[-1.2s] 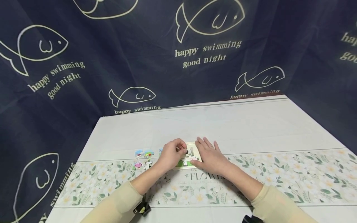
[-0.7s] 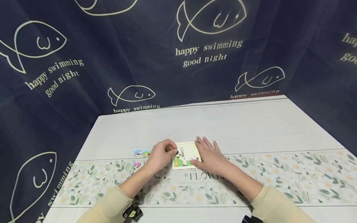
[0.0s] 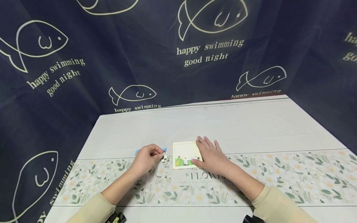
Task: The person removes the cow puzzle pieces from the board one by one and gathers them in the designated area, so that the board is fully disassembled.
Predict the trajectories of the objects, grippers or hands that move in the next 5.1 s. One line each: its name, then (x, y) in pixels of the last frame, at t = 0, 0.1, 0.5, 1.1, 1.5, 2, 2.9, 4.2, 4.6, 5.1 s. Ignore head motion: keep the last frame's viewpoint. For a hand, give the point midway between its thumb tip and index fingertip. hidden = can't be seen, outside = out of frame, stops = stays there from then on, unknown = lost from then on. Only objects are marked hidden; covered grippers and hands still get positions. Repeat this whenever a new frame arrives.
white puzzle piece with black cow spot: (165, 159) (163, 159) (160, 160) (159, 162) hidden hidden hidden (159, 162) stops
green and yellow corner puzzle piece: (179, 162) (179, 162) (179, 162) (179, 162) (179, 162) (179, 162) (179, 161) (149, 167) (140, 173) (135, 176)
left hand: (165, 156) (163, 157) (159, 159) (162, 158) (174, 159) (183, 161) (182, 160) (150, 163) (142, 168) (136, 171)

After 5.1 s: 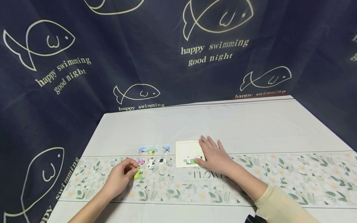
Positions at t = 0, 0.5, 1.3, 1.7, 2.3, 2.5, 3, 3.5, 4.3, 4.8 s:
puzzle piece with cow front legs and grass: (190, 161) (190, 161) (190, 161) (190, 161) (192, 162) (191, 161) (191, 161) (191, 161) (180, 160) (165, 171)
left hand: (140, 169) (142, 167) (169, 160) (185, 159) (195, 162) (194, 163) (194, 162) (193, 162) (180, 158) (165, 168)

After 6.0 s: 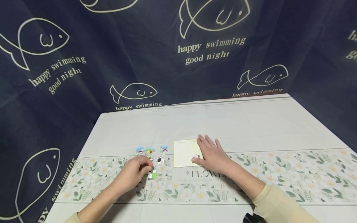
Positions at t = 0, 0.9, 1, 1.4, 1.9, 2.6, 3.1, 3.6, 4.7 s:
corner puzzle piece with cow hind legs: (197, 156) (197, 156) (197, 156) (197, 156) (197, 156) (197, 159) (197, 158) (195, 158) (165, 164)
left hand: (155, 170) (190, 162) (192, 161) (197, 158) (200, 158) (199, 159) (199, 158) (199, 156) (168, 162)

